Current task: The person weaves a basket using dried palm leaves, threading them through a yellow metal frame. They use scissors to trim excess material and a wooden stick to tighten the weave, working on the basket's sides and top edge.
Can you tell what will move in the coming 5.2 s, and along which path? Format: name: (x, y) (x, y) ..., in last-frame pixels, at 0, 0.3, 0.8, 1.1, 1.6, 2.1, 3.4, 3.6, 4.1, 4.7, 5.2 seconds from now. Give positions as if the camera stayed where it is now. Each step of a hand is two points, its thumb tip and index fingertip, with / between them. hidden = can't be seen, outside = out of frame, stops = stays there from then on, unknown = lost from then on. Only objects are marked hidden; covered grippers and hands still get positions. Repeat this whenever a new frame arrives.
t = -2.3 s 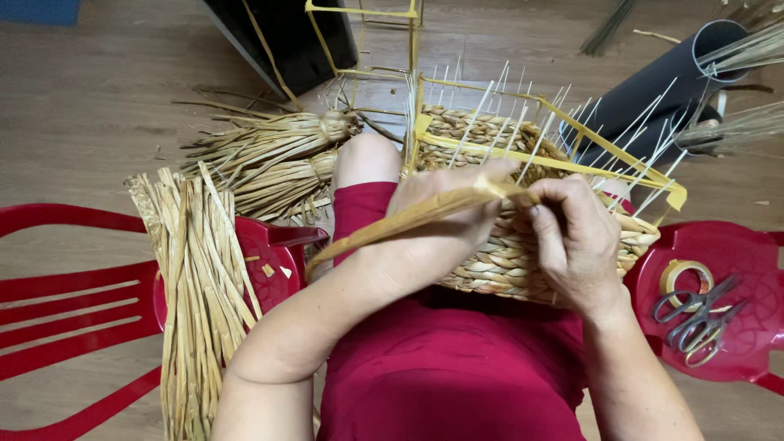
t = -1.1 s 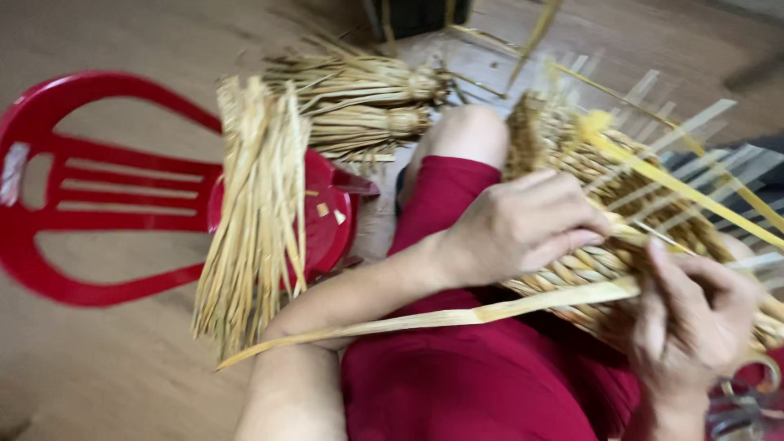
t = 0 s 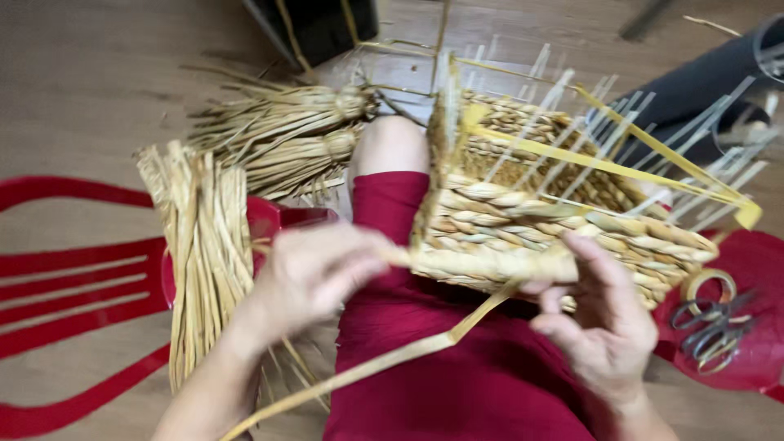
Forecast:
tapered dried leaf strip: (423, 261) (389, 280) (421, 220) (421, 224) (421, 223) (417, 244) (403, 301) (411, 296) (395, 302) (447, 342) (491, 281)
left hand: (370, 262)/(377, 253) (513, 335)/(537, 277) (558, 231)/(578, 206) (559, 231)/(572, 209) (548, 228)/(571, 208) (545, 231)/(561, 199) (551, 234)/(570, 205) (539, 247)/(556, 211) (539, 242)/(554, 215) (541, 246)/(558, 212) (540, 243)/(556, 209)
right hand: (534, 308)/(570, 251) (539, 295)/(555, 286) (567, 240)/(580, 223) (565, 249)/(569, 227) (584, 245)/(589, 224) (581, 257)/(579, 219) (580, 249)/(581, 221) (580, 249)/(580, 223) (584, 246)/(588, 225) (588, 233)/(599, 223) (570, 220)/(583, 223)

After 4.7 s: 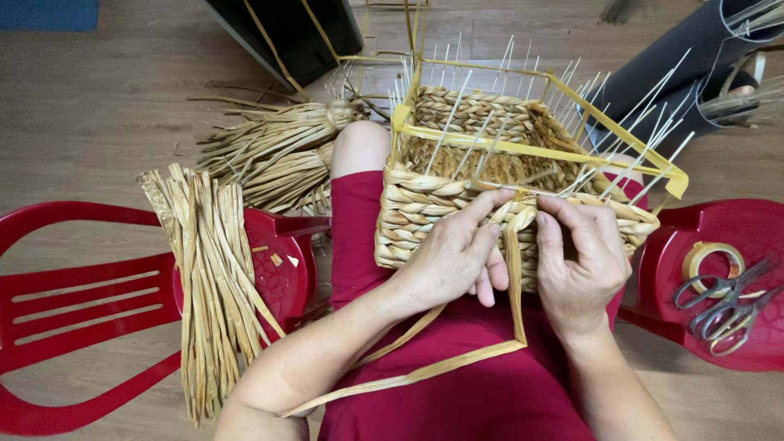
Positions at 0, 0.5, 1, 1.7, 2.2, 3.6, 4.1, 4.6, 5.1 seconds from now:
long bent dried leaf strip: (456, 361) (456, 361) (456, 361) (405, 367) (343, 238) (373, 205) (263, 178) (447, 190) (438, 192)
tapered dried leaf strip: (414, 331) (450, 267) (489, 198) (367, 283) (405, 255) (487, 212) (441, 195) (378, 88) (302, 144)
left hand: (496, 228)/(515, 194) (486, 224)/(497, 189) (478, 207)/(469, 202) (494, 249)/(492, 228) (428, 150)/(447, 154) (470, 221)/(472, 207) (433, 211)/(402, 193) (466, 190)/(459, 179) (461, 188)/(465, 178)
right hand: (544, 212)/(551, 201) (526, 201)/(538, 202) (535, 199)/(546, 203) (588, 207)/(582, 196) (510, 185)/(517, 175) (525, 184)/(532, 176) (484, 181)/(485, 170) (496, 188)/(499, 177) (497, 176)/(499, 165)

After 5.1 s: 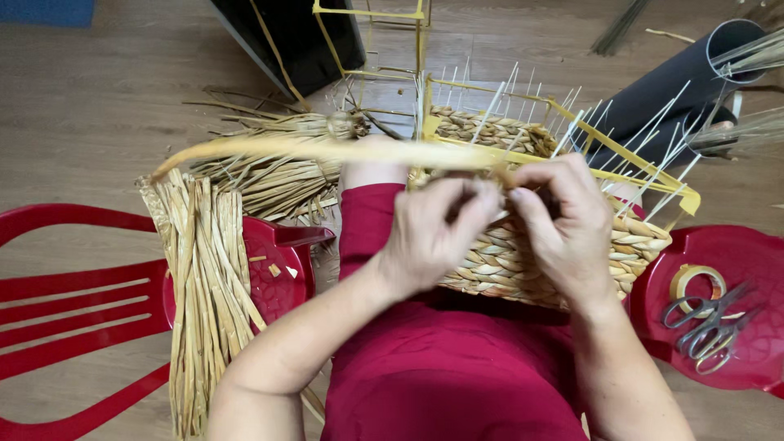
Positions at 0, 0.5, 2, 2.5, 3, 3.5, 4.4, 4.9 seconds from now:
long bent dried leaf strip: (459, 202) (450, 237) (378, 172) (419, 221) (443, 201) (334, 80) (405, 196) (408, 190)
tapered dried leaf strip: (331, 149) (464, 201) (484, 196) (337, 132) (338, 152) (322, 165) (418, 181) (436, 177)
left hand: (487, 199)/(491, 189) (454, 208)/(447, 195) (478, 193)/(474, 184) (419, 195)/(404, 179) (420, 209)/(429, 189) (454, 199)/(434, 189) (391, 181)/(382, 179) (413, 202)/(407, 176)
right hand: (519, 189)/(522, 179) (507, 201)/(509, 195) (513, 183)/(512, 166) (490, 187)/(498, 178) (520, 183)/(517, 176) (471, 176)/(474, 167) (460, 176)/(463, 163) (489, 164)/(484, 149)

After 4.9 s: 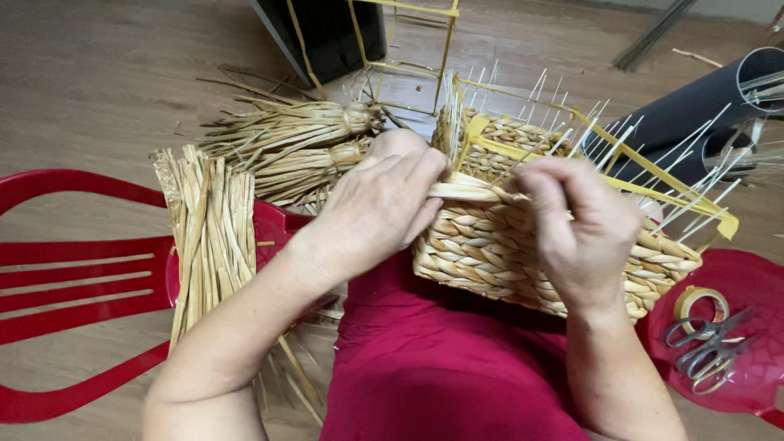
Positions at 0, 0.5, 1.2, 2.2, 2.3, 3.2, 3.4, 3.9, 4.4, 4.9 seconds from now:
woven basket with yellow metal frame: (551, 218) (545, 222) (556, 223) (622, 223) (607, 222) (600, 223) stops
long bent dried leaf strip: (453, 192) (313, 91) (405, 250) (472, 239) stops
tapered dried leaf strip: (463, 180) (399, 82) (568, 92) (528, 160) (476, 164) (425, 149) stops
large scissors with gold and gray handles: (713, 361) (713, 361) (713, 361) (724, 326) (730, 337) (718, 368) (717, 361) (735, 392) (711, 362) (676, 319)
left hand: (441, 204)/(440, 177) (454, 201)/(443, 165) (450, 165)/(465, 159) (358, 158)/(365, 152) (353, 148)/(359, 146) (302, 139)/(311, 148) (331, 142)/(337, 151) (327, 135)/(325, 124) (551, 334)/(567, 292) (538, 285)/(532, 276)
right hand: (525, 173)/(524, 158) (474, 182)/(486, 165) (458, 204)/(457, 174) (757, 313)/(769, 316) (750, 327)/(761, 327) (697, 361)/(729, 364) (686, 355)/(708, 359) (748, 383)/(758, 379) outside/(780, 421) (764, 376)/(751, 376)

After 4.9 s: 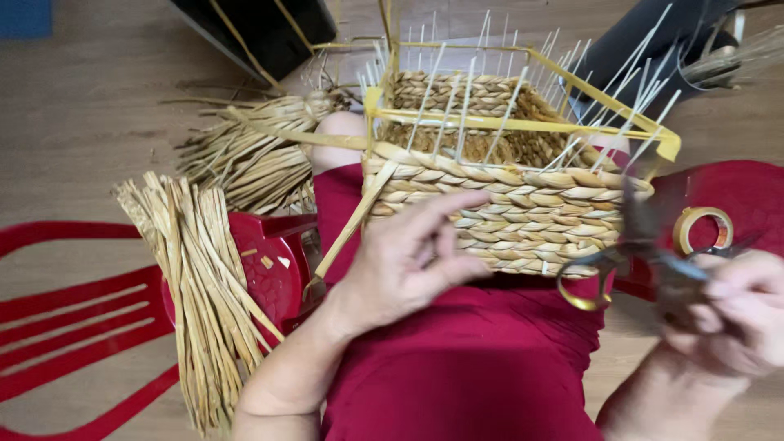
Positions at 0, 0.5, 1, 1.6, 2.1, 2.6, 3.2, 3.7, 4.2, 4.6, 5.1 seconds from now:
large scissors with gold and gray handles: (643, 255) (518, 237) (614, 252) (670, 224) (656, 220) (628, 244) (601, 199) (655, 211) (622, 252) (587, 224) (616, 247)
left hand: (467, 252)/(465, 243) (512, 248)/(503, 256) (625, 281)/(586, 256) (625, 134)/(620, 126) (640, 114)/(630, 89) (579, 172)/(565, 144) (604, 158)/(594, 140) (550, 142)/(543, 123) (533, 160)/(519, 165) (547, 157)/(533, 152) (525, 117)/(514, 117)
right hand: (737, 295)/(724, 298) (577, 286)/(594, 274) (564, 270)/(626, 227) (612, 251)/(642, 223) (603, 253)/(631, 220) (600, 293)/(642, 236) (585, 250)/(625, 187) (610, 269)/(662, 201) (610, 316)/(636, 241) (598, 277)/(610, 215) (620, 299)/(625, 232)

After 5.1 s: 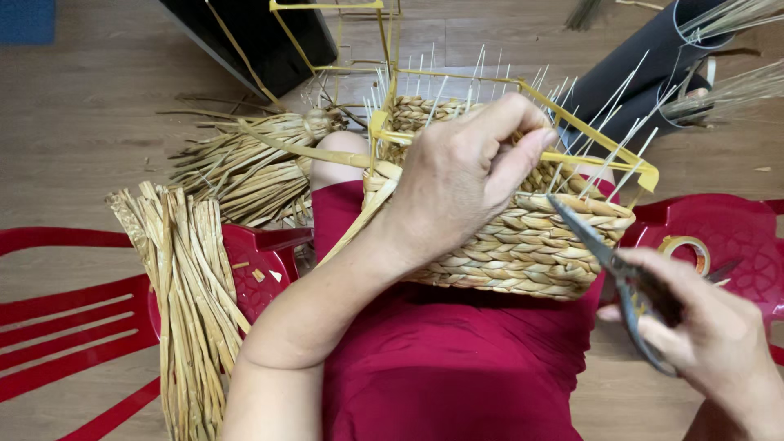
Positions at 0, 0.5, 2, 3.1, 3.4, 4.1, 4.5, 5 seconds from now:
woven basket with yellow metal frame: (496, 196) (496, 196) (484, 206) (501, 200) (498, 197) (492, 200) (496, 200) (506, 192)
large scissors with gold and gray handles: (616, 266) (559, 232) (545, 217) (479, 284) (460, 272) (455, 274) (499, 282) (508, 271)
left hand: (541, 137)/(530, 135) (479, 163)/(468, 159) (485, 143)/(479, 118) (427, 212)/(447, 179) (427, 209)/(447, 175) (430, 209)/(445, 184) (476, 211)/(504, 190) (513, 199)/(532, 195)
right hand: (617, 317)/(625, 251) (577, 283)/(579, 222) (555, 276)/(566, 207) (514, 308)/(489, 253) (494, 302)/(470, 244) (482, 303)/(471, 248) (507, 309)/(520, 253) (519, 300)/(528, 245)

